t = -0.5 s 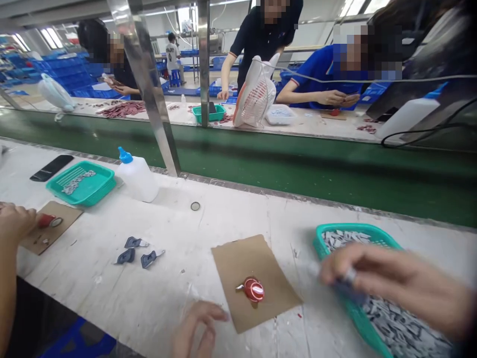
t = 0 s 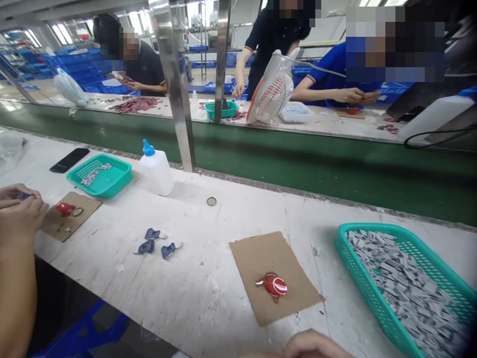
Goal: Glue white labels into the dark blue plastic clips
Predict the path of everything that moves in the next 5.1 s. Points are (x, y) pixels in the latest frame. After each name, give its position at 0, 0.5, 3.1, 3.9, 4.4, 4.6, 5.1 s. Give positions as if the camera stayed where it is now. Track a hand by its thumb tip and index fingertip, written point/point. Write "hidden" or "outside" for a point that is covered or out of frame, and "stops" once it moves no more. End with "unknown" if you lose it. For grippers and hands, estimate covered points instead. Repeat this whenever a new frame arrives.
dark blue plastic clip: hidden outside (257, 320) (258, 310) (252, 327) (256, 334) (265, 324)
small white label: hidden (305, 299) (309, 295) (289, 288) (288, 289) (290, 290) (304, 295)
left hand: (101, 186)/(94, 234) outside (262, 327)/(252, 306) (259, 313)/(253, 303) (263, 334)/(245, 329) (263, 336)/(250, 337) (269, 322)/(262, 310)

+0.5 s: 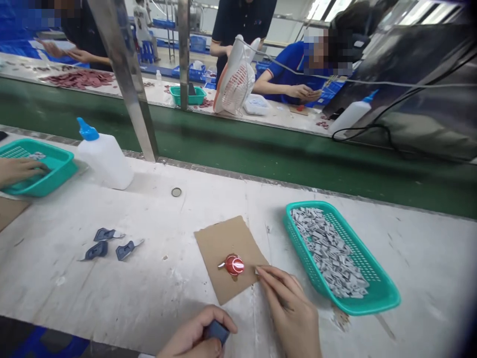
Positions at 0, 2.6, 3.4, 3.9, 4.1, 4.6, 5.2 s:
dark blue plastic clip: (217, 333) (213, 299) (214, 290) (208, 307) (211, 313) (219, 302) (226, 296)
small white label: (256, 270) (258, 267) (243, 264) (242, 265) (243, 265) (254, 268) (238, 297)
left hand: (227, 340)/(234, 331) (216, 306)/(210, 287) (215, 293)/(211, 284) (217, 312)/(203, 310) (216, 314)/(206, 317) (221, 300)/(218, 289) (234, 298)/(227, 287)
right hand: (264, 280)/(253, 270) (260, 271)/(255, 265) (249, 267)/(241, 261) (248, 269)/(240, 263) (247, 269)/(240, 264) (255, 265)/(248, 262) (242, 297)/(235, 292)

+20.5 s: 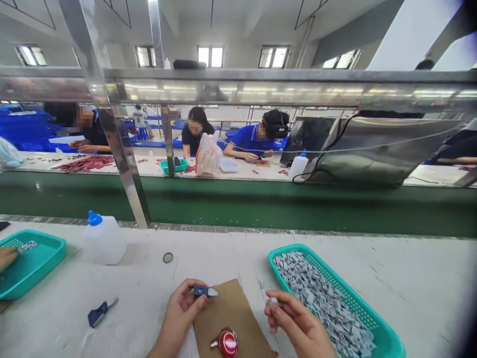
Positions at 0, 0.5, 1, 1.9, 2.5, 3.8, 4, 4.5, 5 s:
dark blue plastic clip: (203, 291) (202, 295) (194, 296) (202, 306) (208, 307) (211, 309) (209, 308) (210, 309) (207, 305)
small white label: hidden (250, 308) (240, 310) (227, 338) (222, 339) (219, 307) (216, 308) (214, 311) (214, 305)
left hand: (207, 294)/(205, 289) (209, 297)/(205, 291) (201, 293)/(194, 296) (205, 300)/(209, 289) (209, 305)/(205, 301) (211, 310)/(207, 306) (212, 309)/(207, 306) (212, 309)/(208, 308) (207, 306)/(205, 305)

